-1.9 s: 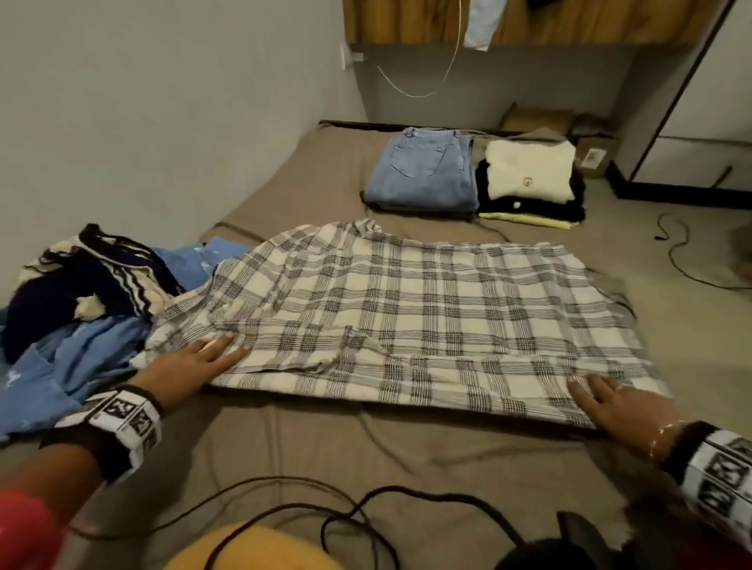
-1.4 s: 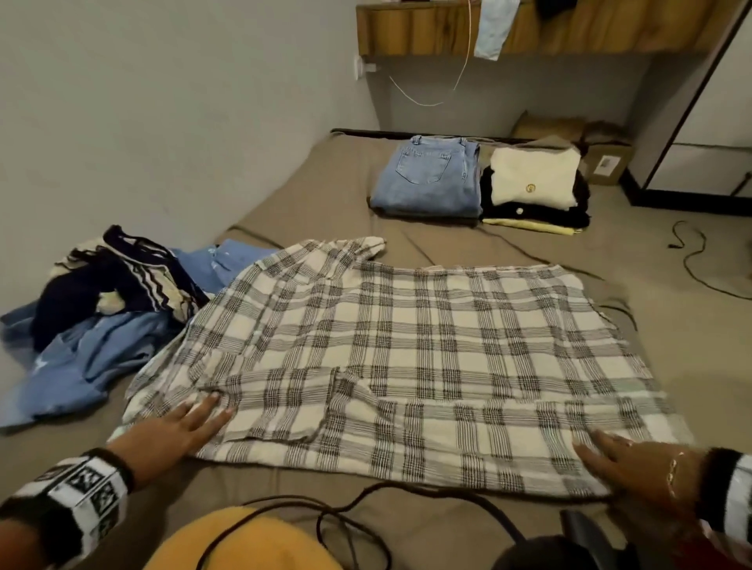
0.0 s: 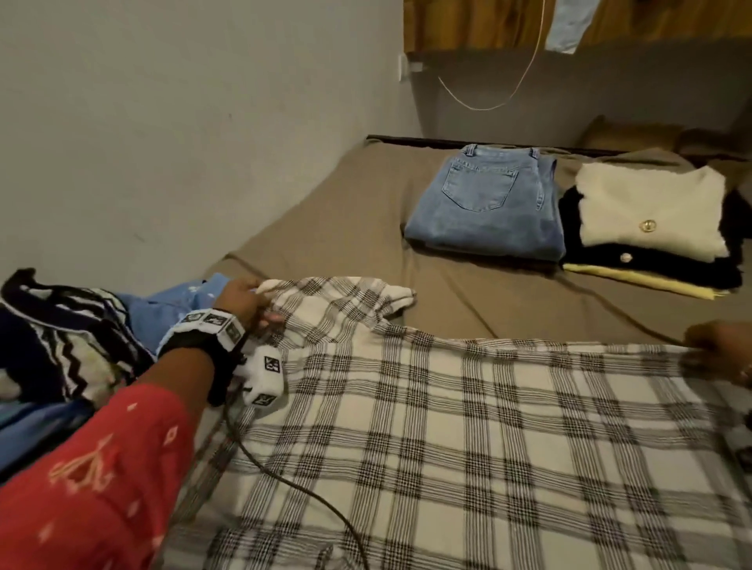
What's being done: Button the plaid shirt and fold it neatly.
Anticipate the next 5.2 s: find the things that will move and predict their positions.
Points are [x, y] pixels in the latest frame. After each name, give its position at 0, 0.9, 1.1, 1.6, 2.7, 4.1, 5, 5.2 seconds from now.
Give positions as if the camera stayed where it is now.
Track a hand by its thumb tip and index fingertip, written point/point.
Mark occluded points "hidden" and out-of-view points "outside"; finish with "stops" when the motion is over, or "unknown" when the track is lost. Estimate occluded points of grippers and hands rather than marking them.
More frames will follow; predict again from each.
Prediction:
white and black plaid shirt: [458, 452] outside outside outside outside [335, 550] [324, 565] outside
left hand: [265, 299]/[272, 297] [162, 416]/[158, 421] [163, 430]/[154, 437] [343, 505]/[320, 408] [232, 497]/[227, 486] [165, 492]/[163, 473] [164, 456]/[151, 453] [171, 457]/[155, 459]
right hand: [693, 380]/[699, 374] outside outside [739, 444]/outside outside [319, 464]/[315, 458] [335, 472]/[335, 436] [306, 488]/[304, 471]

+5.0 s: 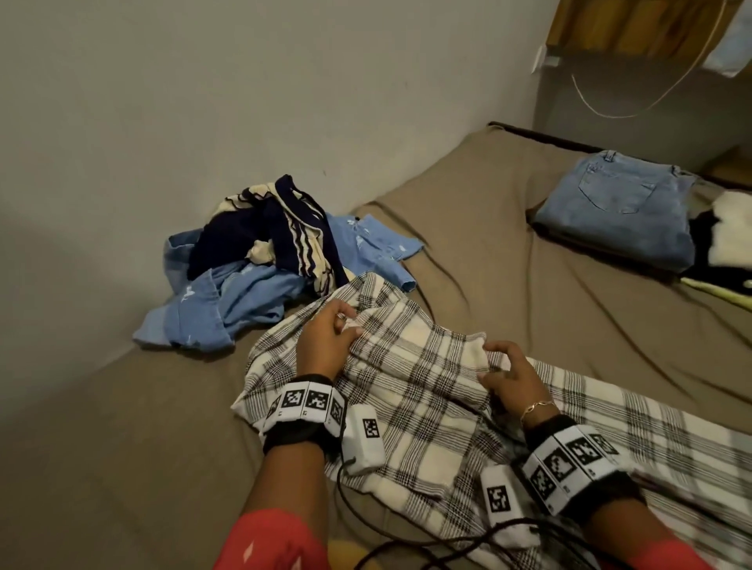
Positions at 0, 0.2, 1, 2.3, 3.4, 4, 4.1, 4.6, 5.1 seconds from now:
white and black plaid shirt: [470, 429] [468, 433] [525, 468] [619, 510] [620, 508] [489, 420] [455, 409] [444, 409] [432, 400]
left hand: [363, 329]/[357, 323] [374, 329]/[358, 328] [424, 404]/[413, 358] [674, 481]/[653, 458] outside [616, 376]/[617, 403] [532, 376]/[548, 401] [500, 432]/[520, 406] [524, 421]/[495, 406]
right hand: [477, 376]/[482, 351] [465, 376]/[465, 365] [661, 523]/[665, 469] outside outside [577, 439]/[570, 385] [511, 454]/[511, 398] [633, 437]/[607, 431] [584, 469]/[570, 466]

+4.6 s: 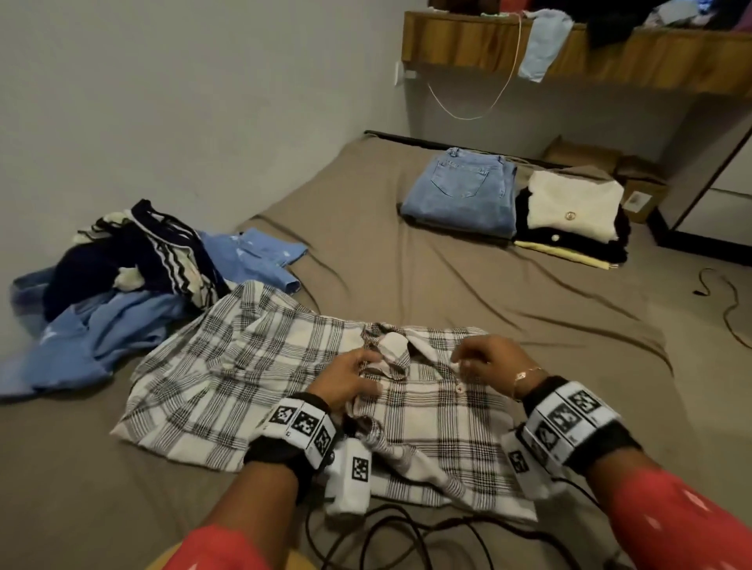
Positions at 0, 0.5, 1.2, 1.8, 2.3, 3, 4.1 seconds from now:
left hand: [373, 389]/[384, 363] [387, 374]/[371, 370] [396, 402]/[384, 388] [404, 404]/[392, 392] [409, 407]/[398, 391] [410, 404]/[396, 392] [356, 364]/[379, 352]
right hand: [465, 364]/[448, 365] [437, 400]/[427, 400] [423, 370]/[414, 351] [427, 350]/[428, 348] [418, 366]/[414, 356] [437, 341]/[434, 326] [430, 362]/[421, 366]

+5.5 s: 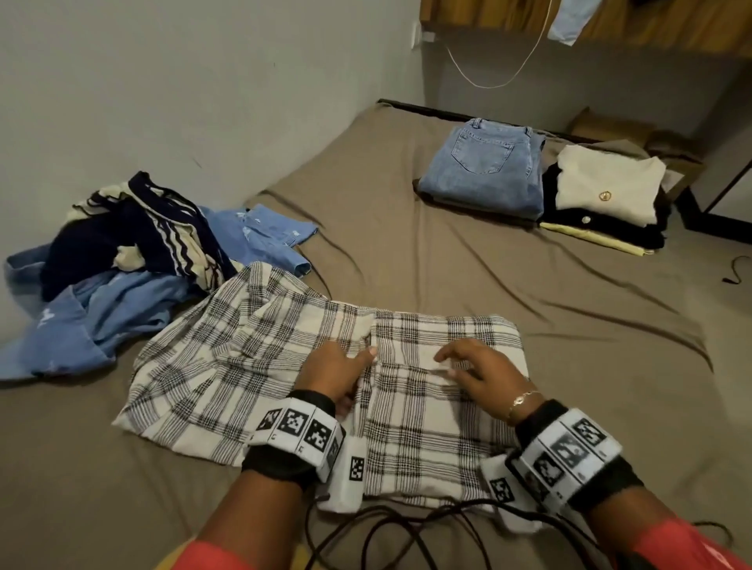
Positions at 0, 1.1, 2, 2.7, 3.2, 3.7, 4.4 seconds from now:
white and black plaid shirt: [335, 382] [343, 376] [394, 399] [284, 367] [287, 368] [380, 302] [510, 388]
left hand: [381, 348]/[354, 371] [374, 409]/[394, 356] [407, 426]/[395, 364] [226, 358]/[219, 328] [221, 396]/[222, 384] [336, 355]/[347, 331] [417, 427]/[400, 411]
right hand: [447, 370]/[435, 364] [522, 393]/[524, 413] [566, 422]/[555, 403] [321, 313]/[326, 306] [343, 363]/[344, 376] [406, 272]/[404, 252] [557, 478]/[556, 416]

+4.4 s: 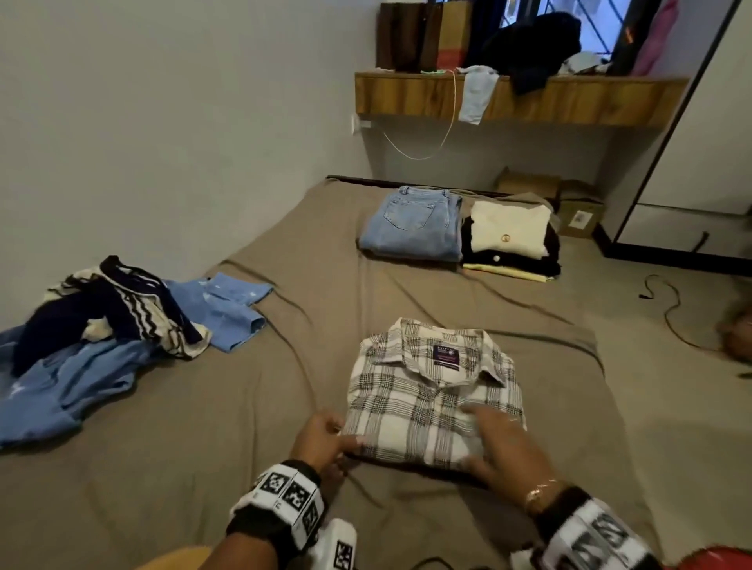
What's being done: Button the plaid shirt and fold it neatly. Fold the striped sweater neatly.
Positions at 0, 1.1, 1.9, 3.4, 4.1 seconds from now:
white and black plaid shirt: [432, 400] [435, 416] [441, 394] [492, 214] [492, 214]
left hand: [358, 445]/[341, 432] [362, 355]/[354, 355] [379, 394]/[374, 350] [364, 288]/[370, 280] [72, 479]/[59, 439]
right hand: [469, 466]/[465, 415] [499, 366]/[498, 361] [493, 426]/[479, 411] [514, 287]/[518, 283] [176, 358]/[169, 352]

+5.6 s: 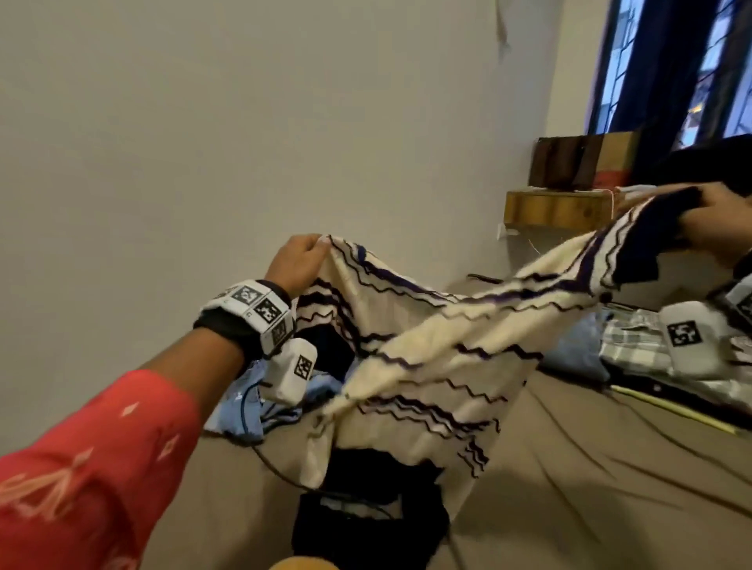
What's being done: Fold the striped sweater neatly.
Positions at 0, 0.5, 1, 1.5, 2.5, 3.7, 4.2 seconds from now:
cream and navy striped sweater: [429, 376] [457, 426] [365, 368] [357, 312] [458, 381] [564, 339] [714, 310]
left hand: [323, 239]/[327, 259] [502, 309]/[484, 283] [348, 202]/[373, 198] [390, 164]/[367, 177] [545, 339]/[550, 304] [408, 166]/[408, 170] [571, 159]/[605, 153]
right hand: [670, 223]/[638, 218] [466, 249]/[461, 252] [536, 234]/[528, 236] [447, 211]/[437, 211] [493, 178]/[498, 180] outside unknown

